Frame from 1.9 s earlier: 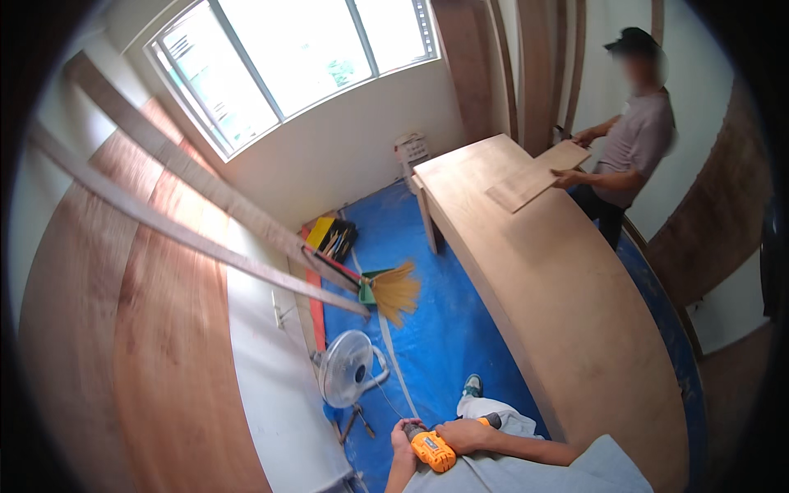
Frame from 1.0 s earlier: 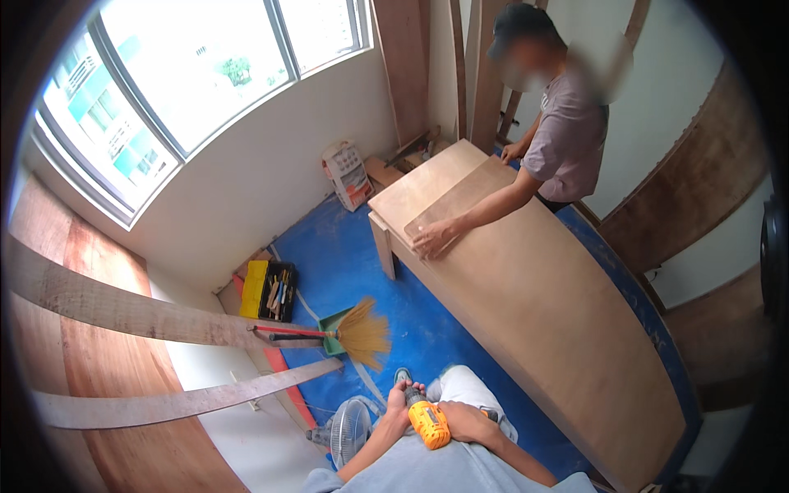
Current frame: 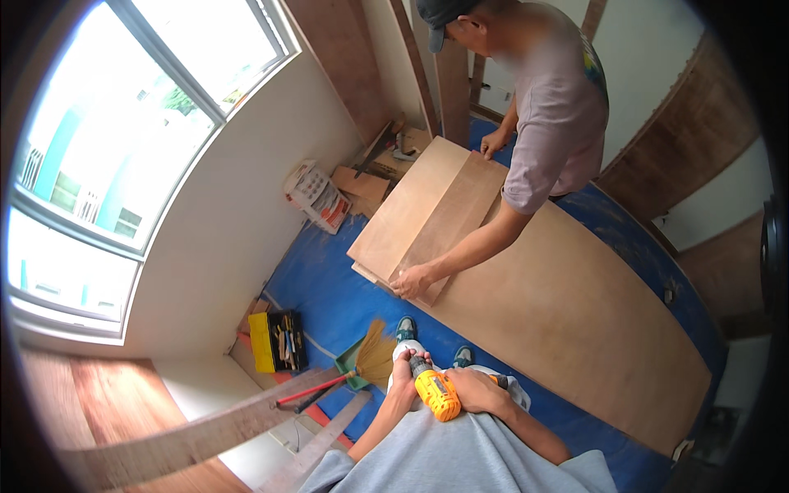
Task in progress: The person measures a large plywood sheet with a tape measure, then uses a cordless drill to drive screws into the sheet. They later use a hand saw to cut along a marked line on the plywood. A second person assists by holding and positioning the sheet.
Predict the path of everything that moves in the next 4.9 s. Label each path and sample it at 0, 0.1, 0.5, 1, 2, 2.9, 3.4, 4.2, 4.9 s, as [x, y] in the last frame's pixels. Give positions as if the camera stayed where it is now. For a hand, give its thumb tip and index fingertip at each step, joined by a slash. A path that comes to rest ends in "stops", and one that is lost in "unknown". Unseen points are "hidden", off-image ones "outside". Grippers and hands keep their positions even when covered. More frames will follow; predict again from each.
orange cordless drill: [435, 392] [428, 382] [403, 371] [399, 362] [388, 358] stops
left hand: [409, 349]/[413, 353] [405, 335]/[408, 340] [392, 327]/[394, 330] [390, 315]/[392, 319] [380, 311]/[382, 315] stops
right hand: [447, 393]/[451, 382] [437, 382]/[442, 371] [408, 366]/[414, 358] [402, 356]/[406, 345] [388, 348]/[386, 335] [390, 349]/[392, 340] stops

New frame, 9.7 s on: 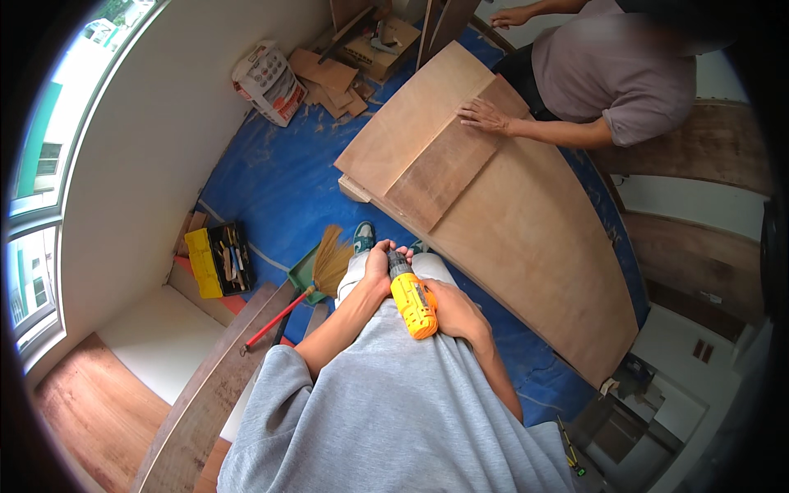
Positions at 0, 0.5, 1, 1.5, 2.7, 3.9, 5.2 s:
orange cordless drill: [413, 303] [413, 303] [410, 303] [407, 304] [408, 316] [419, 169] [425, 150]
left hand: [390, 239]/[392, 245] [389, 240]/[391, 245] [386, 241]/[389, 246] [386, 240]/[389, 246] [376, 255]/[381, 261] [204, 175]/[206, 185] [349, 8]/[351, 10]
right hand: [424, 303]/[421, 287] [425, 303]/[421, 288] [423, 303]/[422, 289] [422, 305]/[420, 290] [420, 322]/[416, 304] [412, 185]/[430, 180] [468, 117]/[474, 129]

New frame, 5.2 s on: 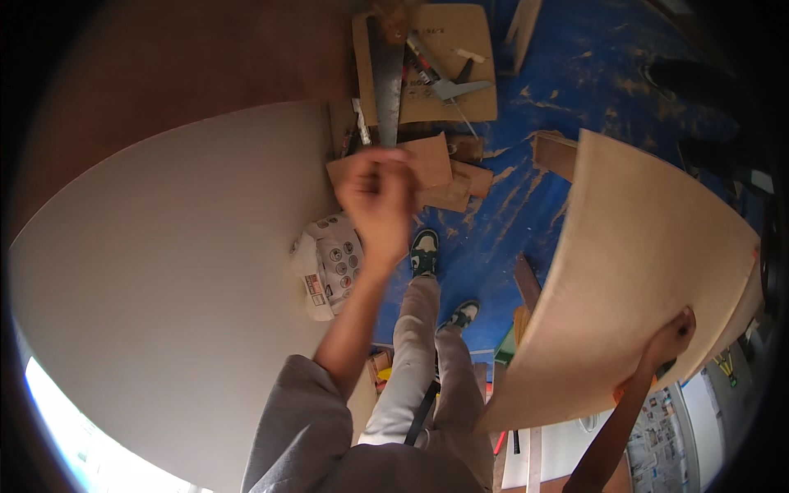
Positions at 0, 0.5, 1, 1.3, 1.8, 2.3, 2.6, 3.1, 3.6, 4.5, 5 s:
hand saw with wooden handle: [387, 74] [387, 81] [337, 146] outside outside [699, 351] [703, 301] [703, 302] [703, 302] [715, 312] [715, 312]
left hand: [397, 164]/[404, 160] [391, 131]/[385, 140] [297, 199]/[288, 217] outside outside [679, 135]/[663, 111] [636, 138]/[611, 146] [653, 152]/[615, 155] [655, 164]/[615, 151] [658, 166]/[605, 142] [653, 165]/[606, 139]
right hand: [689, 307]/[690, 305] [690, 317]/[700, 316] [684, 305]/[701, 320] [521, 461]/[572, 460] outside [625, 460]/[653, 421] [653, 422]/[677, 380] [656, 425]/[678, 380] [655, 427]/[680, 381] [659, 436]/[687, 384] [661, 434]/[686, 384]

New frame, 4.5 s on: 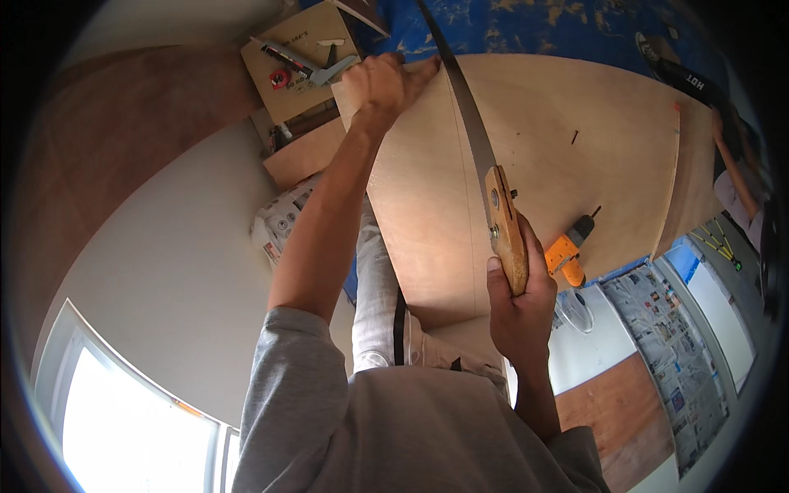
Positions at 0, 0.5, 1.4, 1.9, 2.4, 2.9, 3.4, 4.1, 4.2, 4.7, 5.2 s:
hand saw with wooden handle: [476, 138] [477, 138] [480, 135] [480, 155] [488, 143] [483, 157] [485, 140] [470, 92] [480, 117] [468, 76] [486, 125]
left hand: [439, 65]/[400, 70] [436, 66]/[397, 69] [429, 67]/[391, 68] [442, 62]/[403, 58] [431, 56]/[401, 69] [432, 63]/[396, 64] [428, 59]/[386, 57] [435, 60]/[398, 58] [433, 59]/[393, 62] [427, 60]/[391, 62] [436, 62]/[401, 72]
right hand: [494, 266]/[515, 214] [495, 263]/[513, 214] [493, 264]/[514, 208] [495, 280]/[515, 224] [507, 271]/[522, 224] [492, 278]/[513, 228] [493, 257]/[510, 207] [483, 199]/[493, 152] [494, 226]/[507, 177] [483, 169]/[488, 126] [524, 232]/[538, 178]

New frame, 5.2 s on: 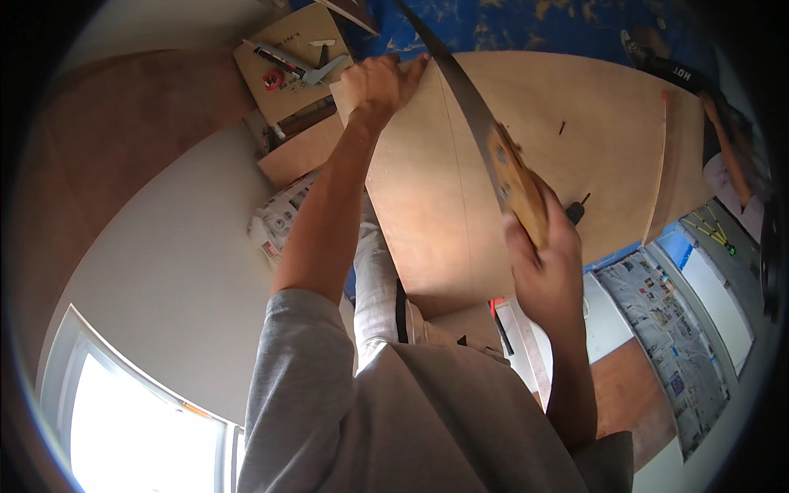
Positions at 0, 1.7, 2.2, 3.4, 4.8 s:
hand saw with wooden handle: [478, 118] [439, 72] [467, 113] [441, 58] [433, 49]
right hand: [517, 215]/[528, 166] [472, 140]/[475, 106] [491, 198]/[501, 157] [462, 98]/[466, 79] [466, 94]/[473, 85]

